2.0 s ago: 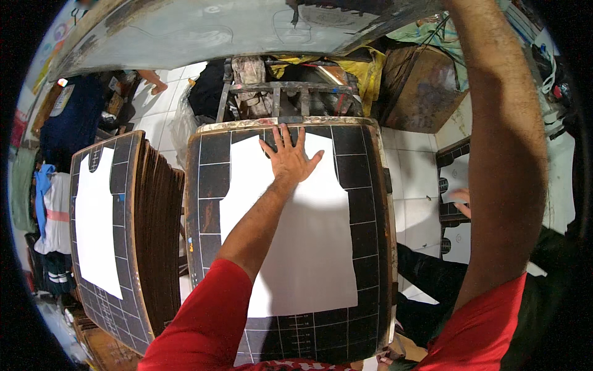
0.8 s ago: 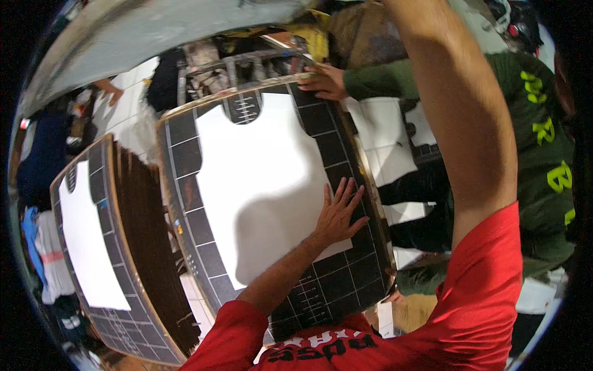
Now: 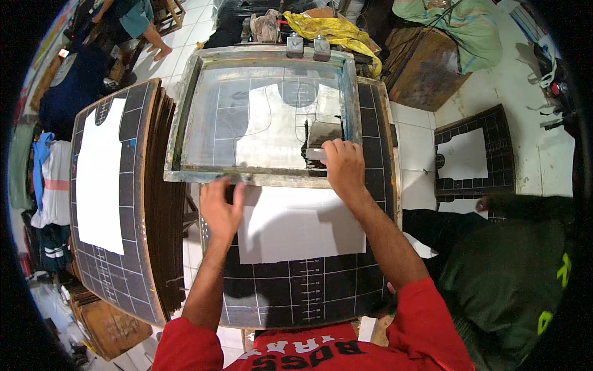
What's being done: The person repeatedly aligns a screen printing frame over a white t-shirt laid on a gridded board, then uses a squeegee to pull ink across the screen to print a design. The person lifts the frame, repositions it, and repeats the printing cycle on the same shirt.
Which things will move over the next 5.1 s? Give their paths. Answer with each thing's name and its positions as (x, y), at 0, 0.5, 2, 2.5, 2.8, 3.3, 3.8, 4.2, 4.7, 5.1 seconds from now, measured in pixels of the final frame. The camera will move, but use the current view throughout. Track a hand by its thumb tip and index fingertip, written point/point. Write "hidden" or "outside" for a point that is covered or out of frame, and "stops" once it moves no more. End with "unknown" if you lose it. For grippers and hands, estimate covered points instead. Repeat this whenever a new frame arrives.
screen printing frame: (267, 113) (266, 114) (267, 110) (268, 61) (270, 32) outside (250, 10) (245, 6) (242, 1) (240, 6)
small squeegee: (320, 154) (321, 130) (329, 156) (361, 82) (380, 34) outside outside outside outside outside
gridded board with white shirt panel: (104, 195) (104, 195) (104, 195) (104, 195) (104, 195) (104, 195) (107, 211) (103, 210) (98, 227) (176, 231)
left hand: (242, 186)/(226, 175) (261, 195)/(239, 167) (252, 184)/(236, 163) (303, 188)/(292, 155) (301, 196)/(292, 166) (168, 269)/(156, 259) (166, 307)/(152, 292) (177, 311)/(160, 294) (183, 318)/(177, 295) (174, 324)/(170, 328)
right hand: (322, 158)/(327, 150) (328, 136)/(327, 123) (315, 170)/(336, 152) unknown

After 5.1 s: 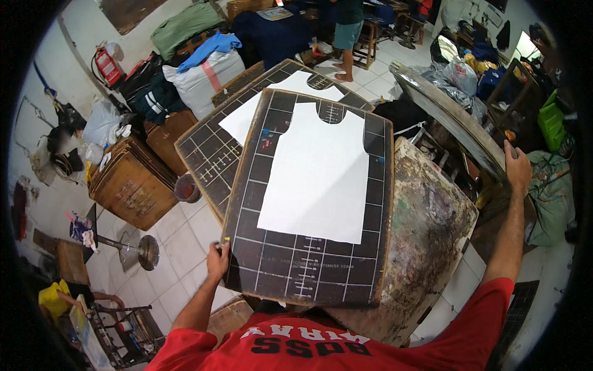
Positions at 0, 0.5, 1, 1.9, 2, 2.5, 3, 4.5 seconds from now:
screen printing frame: (451, 116) (448, 119) (459, 119) (453, 121) (448, 140) (414, 179) (413, 179) (419, 177)
small squeegee: (513, 151) (511, 150) (518, 143) (508, 150) (495, 168) (429, 220) (435, 212) (433, 225)
gridded board with white shirt panel: (313, 193) (364, 229) (392, 246) (396, 242) stops
left hand: (227, 241)/(214, 240) (260, 240)/(249, 239) (301, 264)/(284, 251) (320, 235)/(304, 212) (341, 178)/(332, 167) (342, 165)/(338, 171) (346, 170)/(337, 168) (350, 157)/(348, 158)
right hand: (506, 143)/(517, 149) (502, 144)/(515, 146) (509, 133)/(517, 146) (500, 145)/(511, 152) (487, 163)/(499, 168) (426, 225)/(434, 221) (437, 216)/(443, 208) (428, 226)/(440, 225)

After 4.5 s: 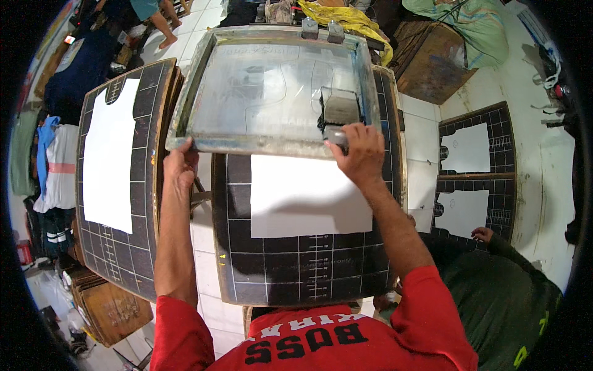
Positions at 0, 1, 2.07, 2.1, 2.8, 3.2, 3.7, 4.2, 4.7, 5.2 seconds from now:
screen printing frame: (276, 91) outside outside (260, 0) outside outside outside (276, 92) stops
small squeegee: (336, 136) outside outside outside outside outside outside (331, 129) (332, 117) (334, 105)
gridded board with white shirt panel: (113, 172) (117, 180) (234, 190) (241, 189) (310, 179) stops
left hand: (187, 136)/(188, 138) (172, 282)/(161, 268) (174, 292)/(181, 300) (179, 289)/(182, 296) (239, 273)/(222, 273) (237, 270)/(218, 268) (219, 225)/(195, 211) (192, 140)/(197, 146) (200, 149)/(199, 155) (198, 149)/(200, 156)
right hand: (332, 141)/(346, 131) outside outside outside outside outside outside (328, 136)/(339, 126) (338, 124)/(339, 113) (340, 107)/(341, 92)

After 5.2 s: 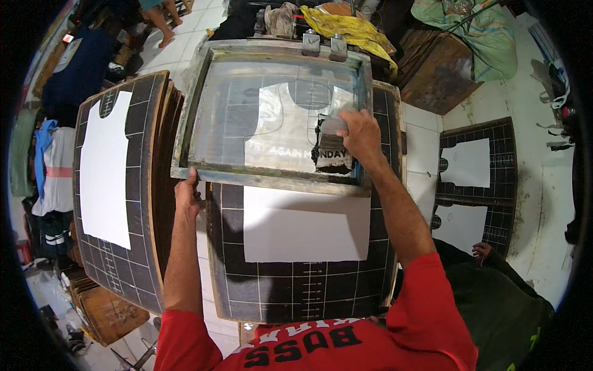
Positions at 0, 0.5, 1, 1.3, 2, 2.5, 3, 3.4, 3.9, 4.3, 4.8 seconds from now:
screen printing frame: (275, 113) (279, 115) (278, 113) (270, 87) (258, 9) (267, 6) outside outside outside outside (256, 1)
small squeegee: (335, 127) (330, 159) (333, 166) (384, 84) outside outside outside outside outside stops
gridded board with white shirt panel: (109, 184) (109, 184) (109, 184) (109, 184) (109, 184) (109, 184) (116, 190) (109, 195) (177, 213) (214, 203) (308, 202)
left hand: (193, 166)/(195, 172) (192, 167)/(195, 172) (184, 160)/(185, 160) (85, 131)/(120, 117) unknown
right hand: (340, 129)/(342, 114) (343, 161)/(339, 152) (332, 173)/(341, 163) (354, 86)/(392, 83) outside outside outside outside outside outside outside

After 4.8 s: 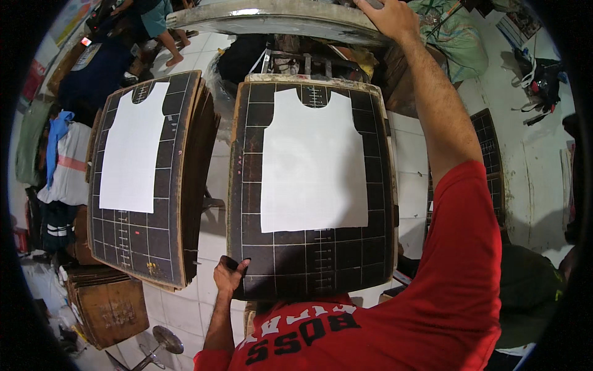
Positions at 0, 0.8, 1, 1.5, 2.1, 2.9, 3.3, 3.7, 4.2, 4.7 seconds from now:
screen printing frame: (283, 20) (287, 20) (284, 46) (287, 106) (288, 107) (288, 107) (291, 99) (276, 44) (280, 20) (278, 23)
small squeegee: (374, 4) (367, 30) (365, 37) (328, 133) (329, 103) (330, 142) (338, 131) (356, 77) (377, 9) (377, 10)
gridded board with white shirt panel: (134, 167) (134, 167) (134, 167) (134, 167) (134, 167) (134, 167) (134, 167) (134, 167) (139, 171) (156, 190)
left hand: (250, 261)/(231, 264) (247, 252)/(224, 244) (216, 172)/(210, 162) (211, 146)/(213, 155) (213, 147)/(215, 157) (212, 151)/(214, 158) (199, 131)/(199, 133) (162, 149)/(160, 140) (187, 274)/(178, 260) (247, 280)/(245, 257)
right hand: (360, 3)/(376, 6) outside/(380, 4) (349, 39)/(370, 33) (330, 137)/(335, 132) (333, 109)/(334, 99) (341, 145)/(337, 137) (332, 136)/(346, 127) (355, 29)/(375, 34) (359, 8)/(380, 4) (361, 7)/(383, 5)

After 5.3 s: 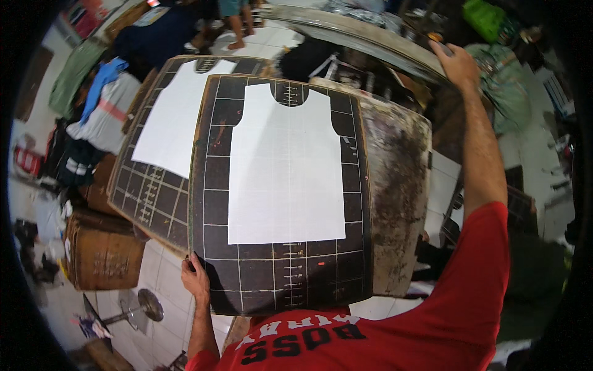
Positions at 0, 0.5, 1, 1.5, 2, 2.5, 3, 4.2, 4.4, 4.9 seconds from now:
screen printing frame: (357, 39) (361, 43) (375, 49) (380, 40) (387, 37) (348, 112) (344, 117) (347, 117) (348, 112) (348, 48)
small squeegee: (444, 48) hidden hidden hidden hidden (381, 154) (379, 154) (378, 160) (382, 158) (445, 68)
gridded board with white shirt panel: (285, 185) (354, 190) (356, 188) (364, 180) stops
left hand: (195, 255)/(194, 263) (270, 241)/(251, 238) (272, 239)/(250, 231) (323, 196)/(306, 170) (377, 161)/(377, 159) (260, 126)/(262, 131) (269, 141)/(260, 145) (269, 138)/(267, 144) (269, 129)/(269, 130) (234, 111)/(232, 104)
right hand: (431, 45)/(447, 44) (433, 40)/(447, 49) (435, 27)/(451, 37) (435, 25)/(451, 38) (433, 25)/(444, 40) (375, 159)/(387, 152) (385, 157)/(387, 149) (386, 169)/(386, 159) (382, 164)/(390, 156) (430, 65)/(449, 64)

